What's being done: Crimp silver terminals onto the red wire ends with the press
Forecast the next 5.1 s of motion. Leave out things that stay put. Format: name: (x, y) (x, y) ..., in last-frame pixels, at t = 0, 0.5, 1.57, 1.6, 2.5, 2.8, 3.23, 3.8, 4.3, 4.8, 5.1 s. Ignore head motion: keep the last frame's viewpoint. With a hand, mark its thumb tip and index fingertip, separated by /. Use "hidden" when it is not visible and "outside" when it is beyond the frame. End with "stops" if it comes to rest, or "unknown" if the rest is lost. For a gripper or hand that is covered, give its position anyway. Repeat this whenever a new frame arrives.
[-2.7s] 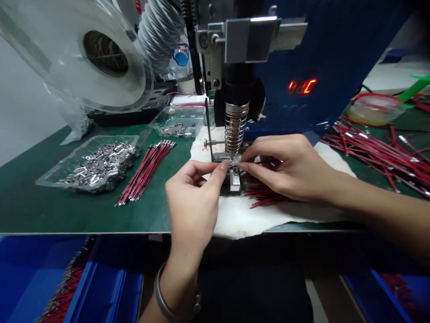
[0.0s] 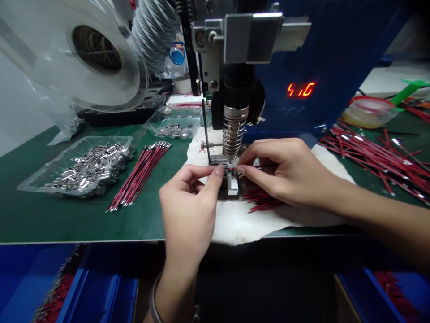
left hand: (225, 167)/(219, 173) (225, 169)/(219, 173) (224, 168)/(219, 173) (223, 168)/(219, 173) (224, 169)/(216, 165) (223, 169)/(220, 168) (224, 170)/(220, 168) (225, 171)/(221, 168) (225, 169)/(219, 169) (225, 171)/(219, 173) (219, 174)/(214, 177)

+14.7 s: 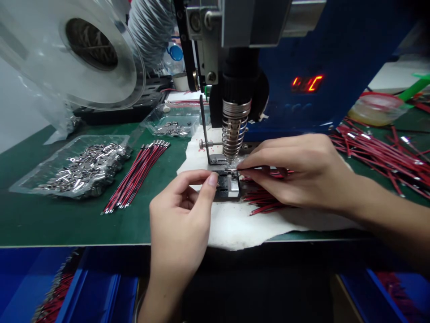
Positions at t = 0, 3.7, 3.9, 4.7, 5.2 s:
silver terminal: hidden hidden (103, 166) (169, 188) (197, 191)
red wire: hidden hidden (314, 228) (263, 185) (254, 160)
left hand: (216, 178)/(212, 179) (102, 170)/(92, 166) (103, 169)/(96, 168) (167, 191)/(167, 188) (192, 194)/(192, 196)

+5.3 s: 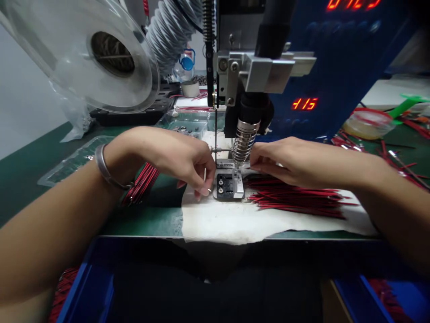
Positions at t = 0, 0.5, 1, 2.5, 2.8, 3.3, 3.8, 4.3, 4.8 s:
silver terminal: (210, 190) (222, 176) (228, 173) (232, 171) stops
left hand: (204, 195)/(208, 194) (224, 181)/(213, 194) (231, 174)/(216, 186) (233, 174)/(218, 184) (236, 173)/(221, 187) (237, 172)/(221, 189) (237, 170)/(216, 193) (237, 171)/(221, 190) (238, 172)/(208, 197)
right hand: (257, 168)/(255, 170) (258, 175)/(248, 178) (249, 176)/(247, 180) stops

